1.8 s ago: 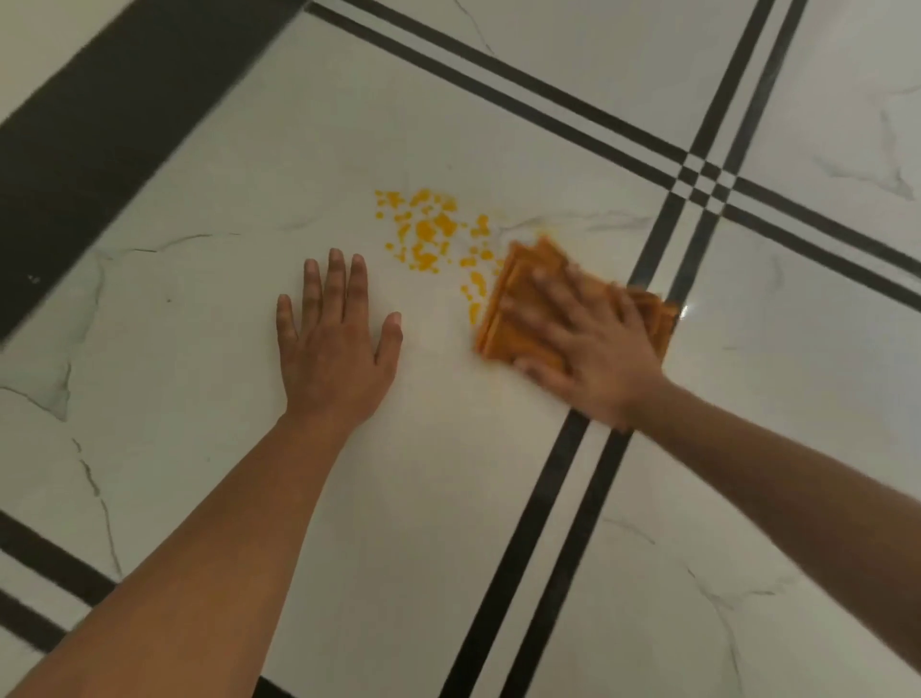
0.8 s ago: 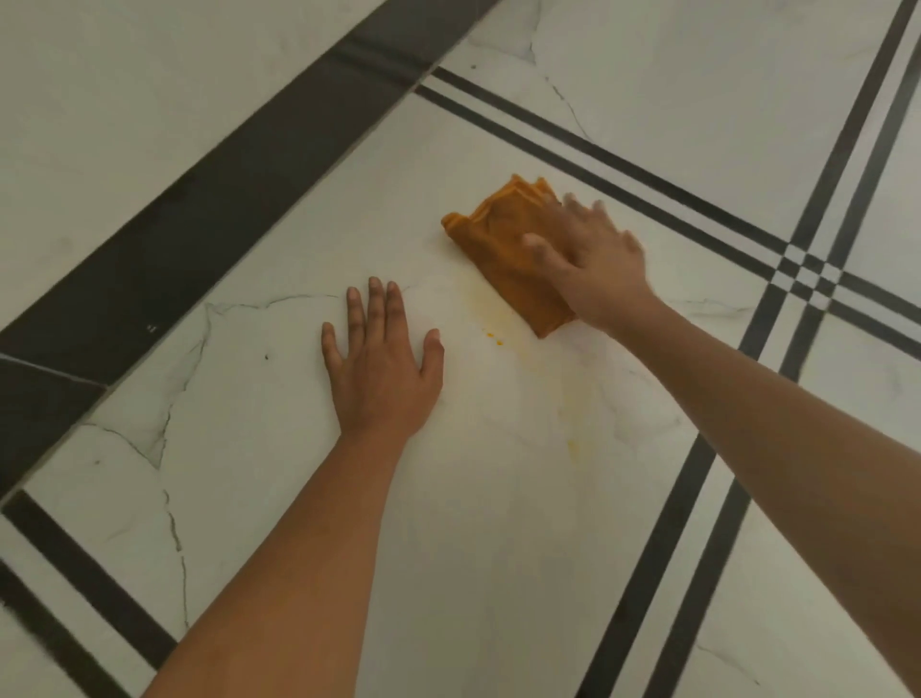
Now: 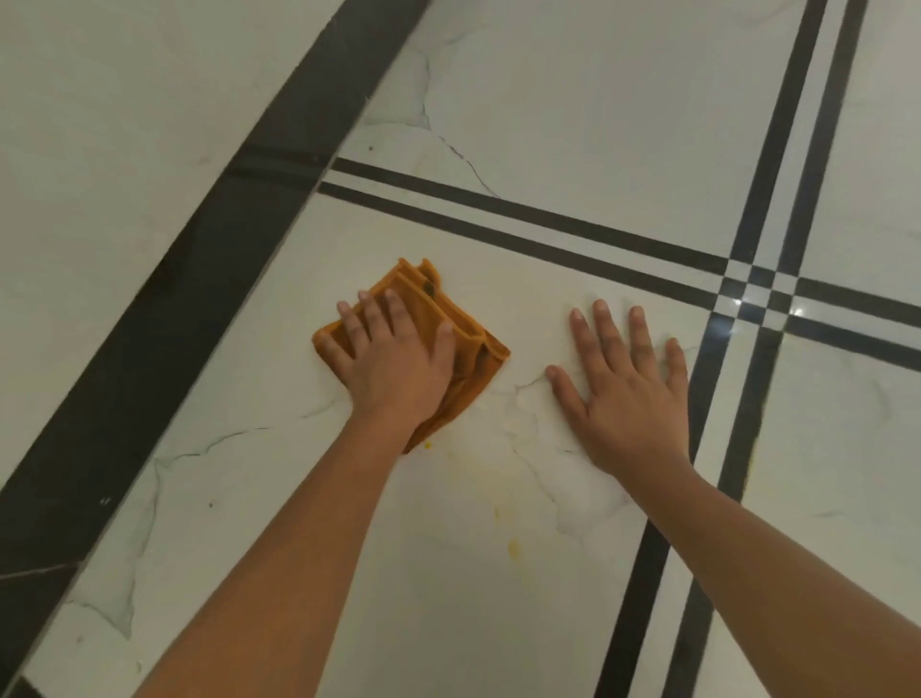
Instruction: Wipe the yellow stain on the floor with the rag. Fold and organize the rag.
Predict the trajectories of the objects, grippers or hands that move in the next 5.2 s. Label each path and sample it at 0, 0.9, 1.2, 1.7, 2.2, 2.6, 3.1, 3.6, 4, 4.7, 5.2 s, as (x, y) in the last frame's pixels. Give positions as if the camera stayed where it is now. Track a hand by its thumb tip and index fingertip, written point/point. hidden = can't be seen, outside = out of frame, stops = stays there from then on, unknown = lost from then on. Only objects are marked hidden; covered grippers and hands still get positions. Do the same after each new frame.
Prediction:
orange rag: (417, 345) (448, 392) (464, 480) (504, 445) (582, 592) (634, 674) (693, 608) (759, 683) outside hidden hidden
left hand: (446, 322)/(386, 285) (508, 397)/(459, 322) (530, 517)/(502, 408) (576, 465)/(513, 367) (673, 652)/(616, 503) outside/(712, 596) (774, 688)/(772, 533) outside/(815, 582) outside unknown
right hand: (557, 368)/(583, 302) (555, 363)/(580, 303) (582, 406)/(606, 346) (745, 599)/(786, 527) (856, 683)/(889, 587) (880, 672)/(918, 600) outside outside outside unknown

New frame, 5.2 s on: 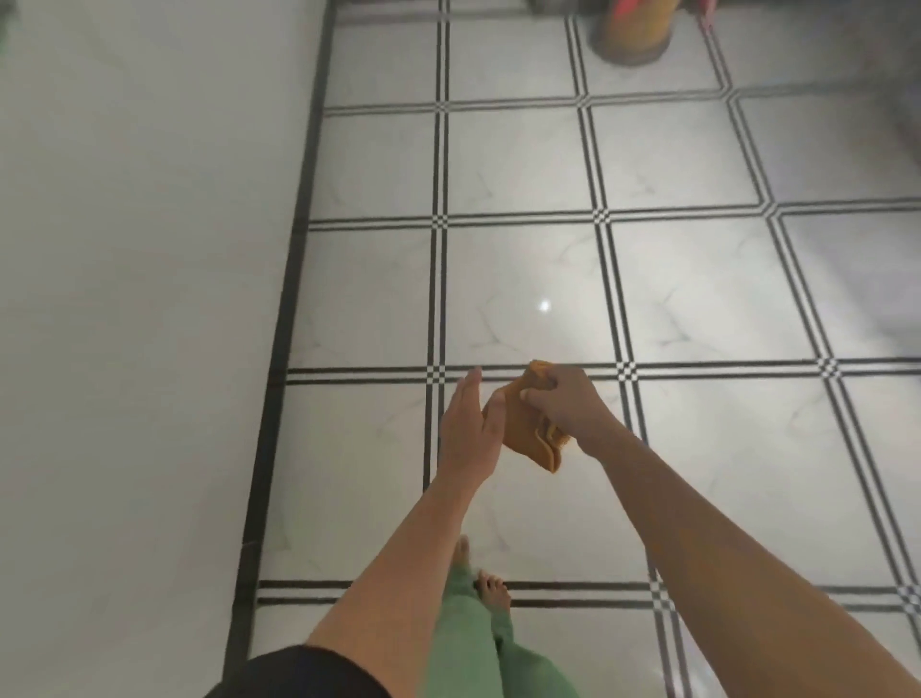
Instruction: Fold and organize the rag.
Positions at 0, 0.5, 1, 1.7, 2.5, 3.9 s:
orange rag: (530, 419) (529, 149) (469, 5) outside (517, 19) (539, 62)
left hand: (496, 388)/(478, 364) (486, 83)/(473, 79) outside outside outside outside
right hand: (526, 392)/(529, 394) (514, 99)/(519, 107) outside outside outside outside

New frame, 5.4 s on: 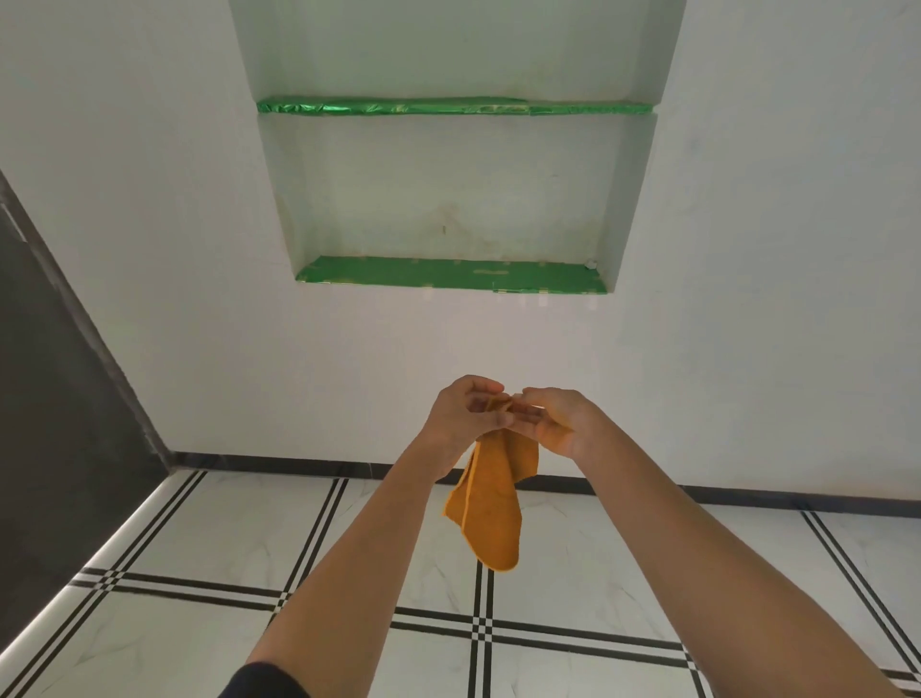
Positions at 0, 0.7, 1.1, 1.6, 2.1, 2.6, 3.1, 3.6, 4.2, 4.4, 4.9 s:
orange rag: (492, 489) (477, 469) (460, 466) (464, 462) (442, 446) (464, 437) (472, 405) (459, 380) stops
left hand: (514, 410)/(501, 387) (470, 377)/(469, 364) (447, 373)/(442, 365) (457, 367)/(450, 360) (447, 352)/(442, 342) (433, 347)/(428, 338) (433, 306)/(428, 295) (401, 292)/(393, 280) (450, 331)/(472, 351) (447, 339)/(420, 327) (438, 359)/(433, 327)
right hand: (511, 403)/(513, 397) (498, 410)/(514, 431) (509, 445)/(524, 432) (458, 408)/(476, 398) (449, 426)/(469, 406) (504, 390)/(510, 385) (490, 401)/(481, 403) (497, 334)/(494, 336) (474, 335)/(481, 287) (489, 374)/(498, 319) (499, 352)/(499, 303)

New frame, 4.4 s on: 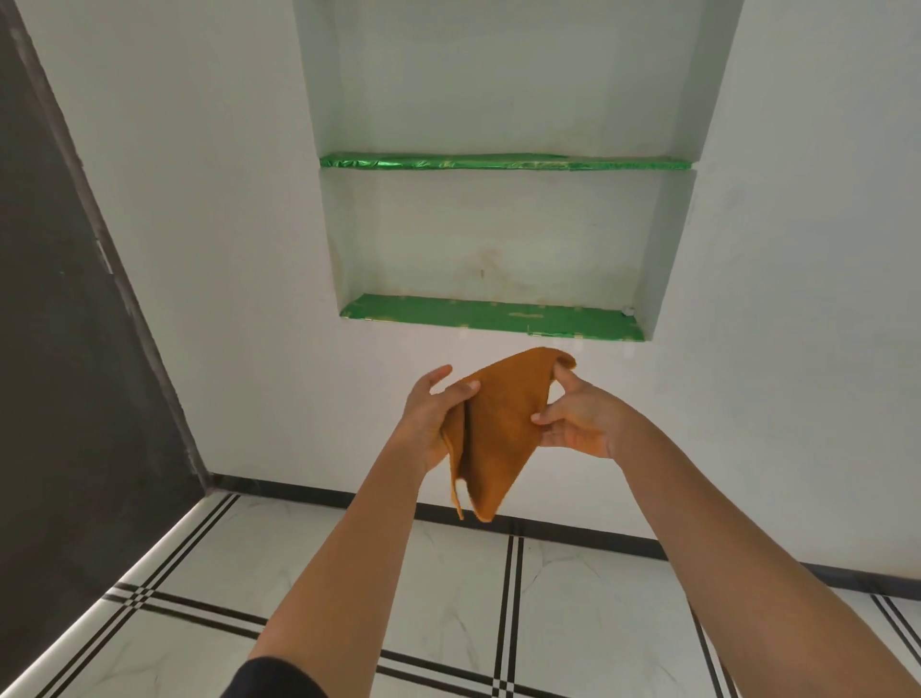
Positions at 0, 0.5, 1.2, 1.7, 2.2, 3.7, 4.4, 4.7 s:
orange rag: (502, 423) (496, 426) (465, 431) (490, 433) (482, 413) outside hidden hidden
left hand: (482, 383)/(456, 369) (472, 402)/(468, 370) (434, 360)/(427, 368) (462, 451)/(462, 418) (480, 386)/(473, 371) outside unknown
right hand: (521, 419)/(532, 365) (532, 399)/(534, 350) (490, 432)/(508, 378) (513, 388)/(515, 364) (482, 426)/(500, 388) outside unknown

